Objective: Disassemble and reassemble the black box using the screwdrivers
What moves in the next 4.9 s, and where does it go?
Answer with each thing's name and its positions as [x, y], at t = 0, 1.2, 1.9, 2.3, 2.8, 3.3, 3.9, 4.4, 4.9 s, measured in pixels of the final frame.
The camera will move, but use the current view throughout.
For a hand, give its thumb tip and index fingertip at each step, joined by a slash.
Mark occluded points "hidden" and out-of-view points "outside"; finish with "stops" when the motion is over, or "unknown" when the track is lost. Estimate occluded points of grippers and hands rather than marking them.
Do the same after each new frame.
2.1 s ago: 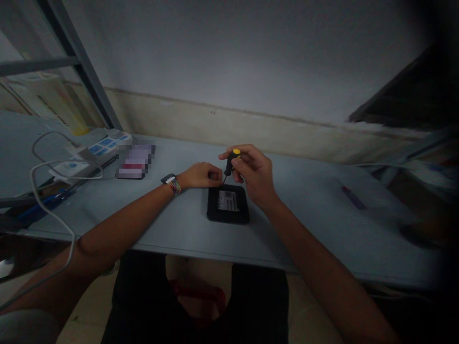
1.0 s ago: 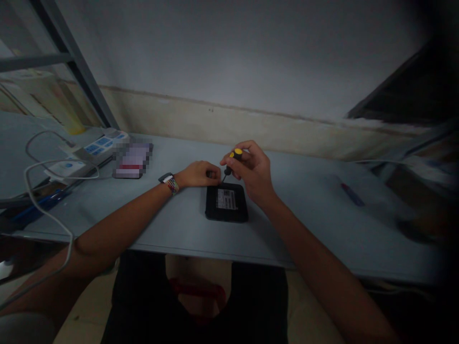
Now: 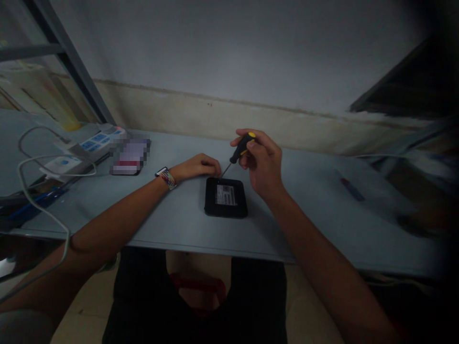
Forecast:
black and yellow screwdriver: [237, 155] [237, 162] [232, 167] [230, 171] [230, 173] [231, 180] [230, 179] [236, 177] [232, 170]
left hand: [219, 173]/[218, 178] [200, 171]/[199, 171] [194, 163]/[192, 165] [225, 181]/[226, 178] [233, 180]/[229, 176] [234, 180]/[232, 177] [237, 177]/[235, 178] [244, 183]/[242, 179] [238, 177]/[237, 174]
right hand: [246, 136]/[236, 133] [246, 144]/[236, 141] [239, 150]/[228, 147] [232, 159]/[220, 154] [234, 161]/[222, 155] [232, 165]/[218, 165] [233, 175]/[221, 176] [241, 168]/[229, 180] [229, 167]/[229, 158]

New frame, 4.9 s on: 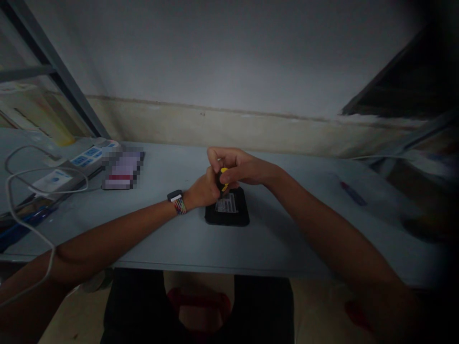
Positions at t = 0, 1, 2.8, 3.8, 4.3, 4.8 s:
black and yellow screwdriver: [222, 183] [224, 188] [222, 193] [222, 191] stops
right hand: [218, 181]/[219, 170] [220, 183]/[216, 194] [225, 198]/[213, 196] [227, 187]/[199, 192] [214, 183]/[209, 187] [221, 180]/[221, 174]

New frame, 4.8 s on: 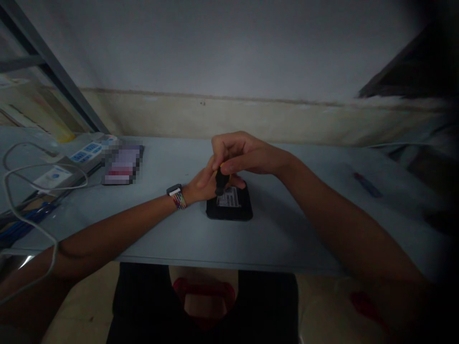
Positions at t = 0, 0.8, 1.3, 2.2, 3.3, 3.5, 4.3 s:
left hand: [243, 179]/[241, 179] [236, 184]/[238, 182] [239, 183]/[235, 176] [236, 184]/[235, 183] [235, 179]/[236, 178] [235, 183]/[232, 177] [234, 185]/[231, 177]
right hand: [221, 172]/[221, 166] [215, 173]/[216, 188] [215, 178]/[219, 164] [223, 179]/[205, 190] [219, 172]/[215, 185] [225, 188]/[213, 172] [225, 192]/[211, 179]

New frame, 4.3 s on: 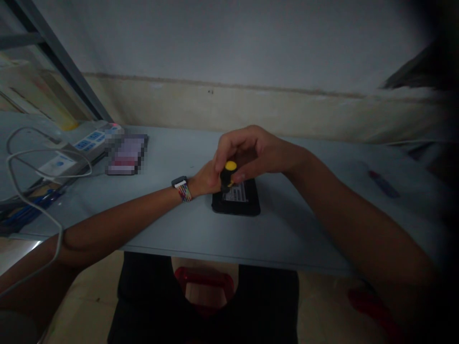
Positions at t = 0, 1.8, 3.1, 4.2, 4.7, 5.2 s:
black and yellow screwdriver: [227, 177] [243, 180] [231, 183] hidden hidden hidden
right hand: [237, 185]/[220, 171] [229, 185]/[230, 183] [242, 170]/[220, 178] [236, 177]/[224, 185] [230, 182]/[229, 184] [231, 171]/[225, 176]

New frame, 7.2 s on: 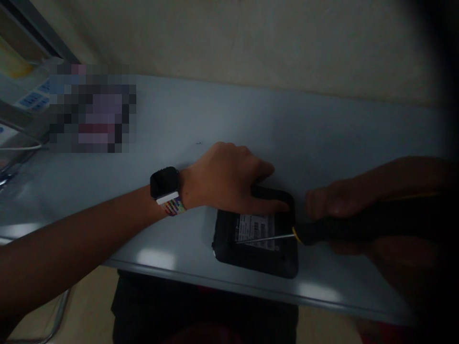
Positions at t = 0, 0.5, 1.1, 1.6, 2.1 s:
left hand: [284, 201]/[249, 188] [276, 197]/[248, 186] [282, 198]/[247, 183] [272, 192]/[251, 183] [271, 190]/[252, 181]

